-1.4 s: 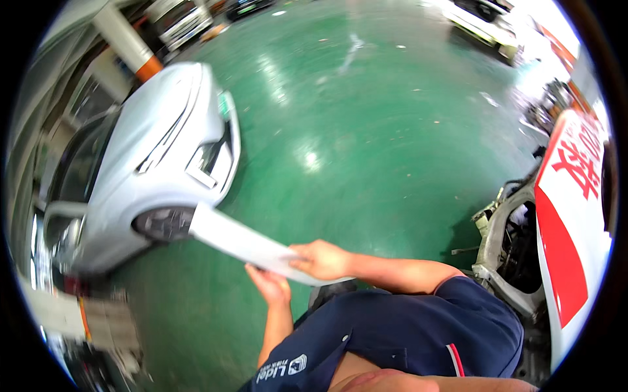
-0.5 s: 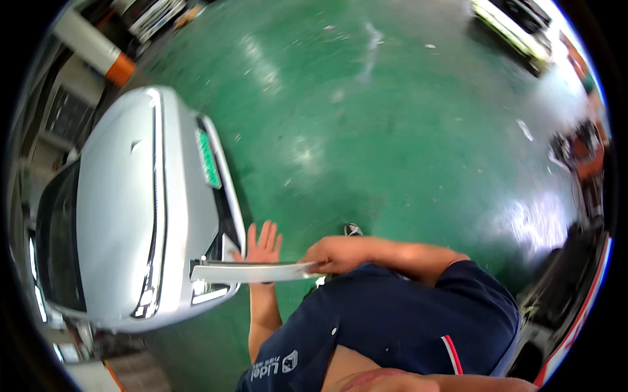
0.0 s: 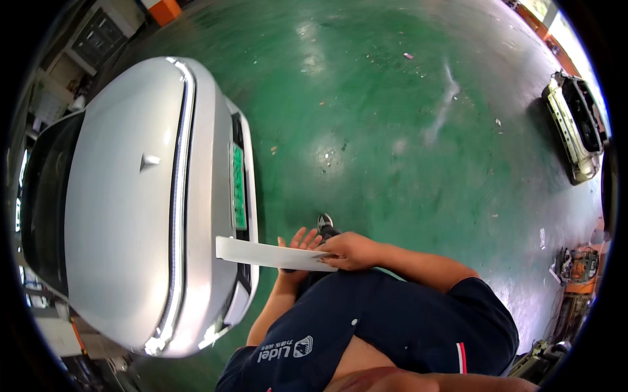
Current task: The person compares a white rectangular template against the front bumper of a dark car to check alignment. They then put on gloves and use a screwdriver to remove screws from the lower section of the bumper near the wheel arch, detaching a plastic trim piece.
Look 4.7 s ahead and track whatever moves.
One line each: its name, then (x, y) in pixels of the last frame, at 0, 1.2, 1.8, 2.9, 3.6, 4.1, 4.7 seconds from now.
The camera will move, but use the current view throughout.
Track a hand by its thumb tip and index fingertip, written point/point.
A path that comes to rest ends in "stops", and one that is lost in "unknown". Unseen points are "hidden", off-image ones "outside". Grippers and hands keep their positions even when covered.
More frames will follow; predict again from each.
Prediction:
white rectangular light panel: (277, 256) (239, 26) (197, 30) (133, 70) (114, 104) (114, 111) (125, 117)
left hand: (277, 239)/(304, 229) (230, 31)/(232, 36) (189, 29)/(185, 34) (126, 66)/(125, 74) (113, 110)/(113, 117) (159, 84)/(162, 86) (144, 79)/(148, 80)
right hand: (328, 262)/(321, 256) (260, 12)/(258, 23) (206, 32)/(205, 38) (141, 71)/(143, 75) (111, 99)/(112, 102) (110, 114)/(110, 117) (122, 114)/(124, 116)

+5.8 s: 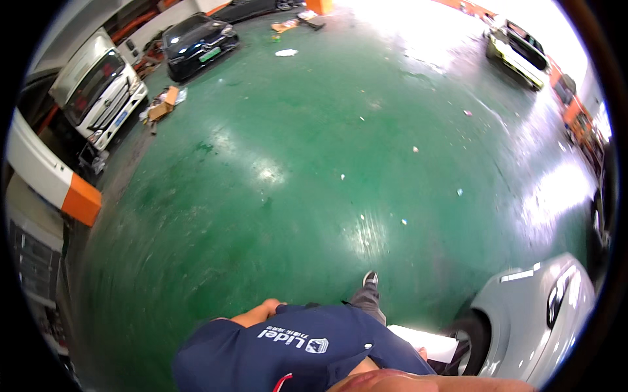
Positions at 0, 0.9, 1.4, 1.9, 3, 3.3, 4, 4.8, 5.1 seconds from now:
white rectangular light panel: (422, 344) (391, 167) (358, 119) (325, 70) (290, 38) (284, 44) (249, 21) (227, 26) (227, 26)
left hand: (285, 305)/(282, 308) (279, 178)/(280, 182) (279, 143)/(276, 147) (266, 100)/(264, 104) (248, 60)/(249, 62) (240, 45)/(241, 47) (249, 20)/(249, 21) (224, 26)/(224, 28) (224, 25)/(224, 26)
right hand: (420, 345)/(416, 346) (395, 177)/(398, 181) (363, 126)/(365, 128) (326, 70)/(329, 71) (290, 38)/(292, 39) (285, 43)/(287, 45) (250, 22)/(251, 22) (272, 27)/(273, 27) (264, 19)/(264, 19)

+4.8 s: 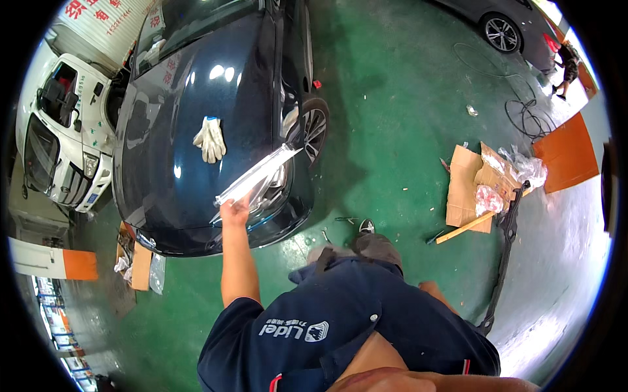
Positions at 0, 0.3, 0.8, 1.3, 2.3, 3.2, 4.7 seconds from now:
white rectangular light panel: (257, 176) (257, 174) (251, 129) (294, 111) (302, 19) (300, 26) (304, 58)
left hand: (232, 195)/(236, 186) (231, 194)/(231, 187) (233, 156)/(235, 152) (279, 127)/(277, 127) (306, 21)/(304, 23) (305, 26)/(303, 29) (312, 59)/(310, 64)
right hand: (417, 286)/(418, 287) (448, 191)/(446, 192) (448, 170)/(448, 170) (433, 113)/(430, 115) (420, 50)/(419, 52) (388, 20)/(387, 21) (394, 36)/(393, 38)

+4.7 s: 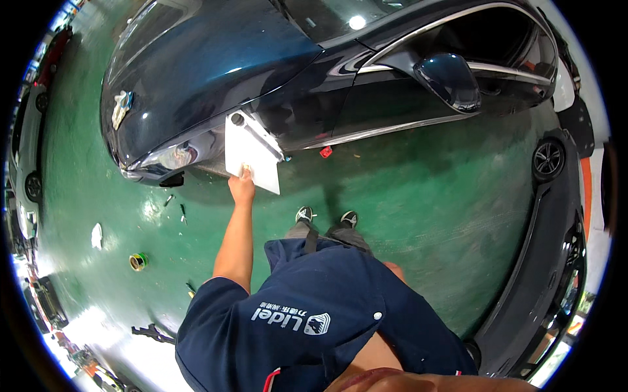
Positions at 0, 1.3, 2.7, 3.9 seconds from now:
white rectangular light panel: (252, 152) (221, 79) (360, 197) (375, 143)
left hand: (245, 167)/(244, 164) (172, 98)/(182, 96) (380, 140)/(376, 139) (358, 21)/(339, 6)
right hand: (381, 265)/(379, 263) (383, 269)/(381, 268) (362, 204)/(361, 201) (380, 151)/(377, 148)

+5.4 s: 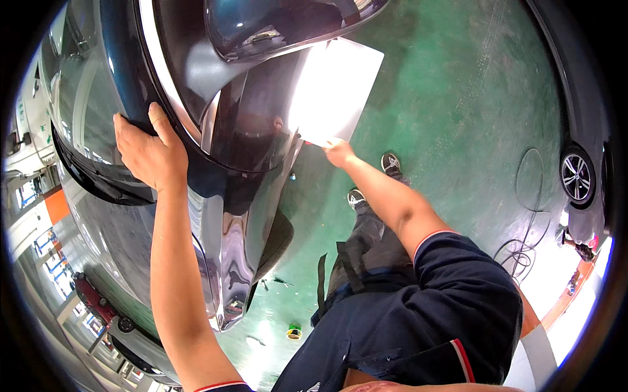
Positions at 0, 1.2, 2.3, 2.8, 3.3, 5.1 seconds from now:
white rectangular light panel: (337, 91) (417, 179) (338, 340) (347, 340) (357, 323) (339, 91)
left hand: (155, 104)/(115, 115) (156, 112)/(118, 122) (325, 351)/(311, 336) (344, 358)/(317, 334) (348, 339)/(313, 310) (407, 311)/(416, 312)
right hand: (321, 142)/(324, 139) (413, 173)/(410, 178) unknown

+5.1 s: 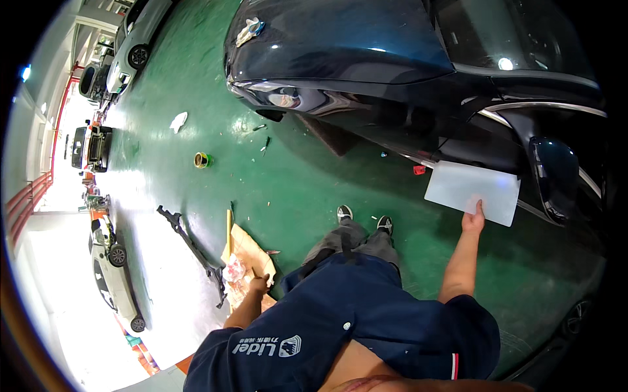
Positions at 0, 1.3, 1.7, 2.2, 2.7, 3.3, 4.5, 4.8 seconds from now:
left hand: (270, 273)/(267, 282) (259, 105)/(265, 111) (261, 106)/(267, 115) (261, 108)/(267, 116) (263, 109)/(268, 116) (262, 106)/(269, 114) (232, 203)/(232, 209) (230, 201)/(234, 206)
right hand: (479, 200)/(478, 196) (324, 66)/(329, 70) (334, 70)/(336, 73) (336, 71)/(338, 74) (338, 71)/(340, 75) (331, 69)/(335, 72) (305, 139)/(307, 143) (324, 135)/(326, 139)

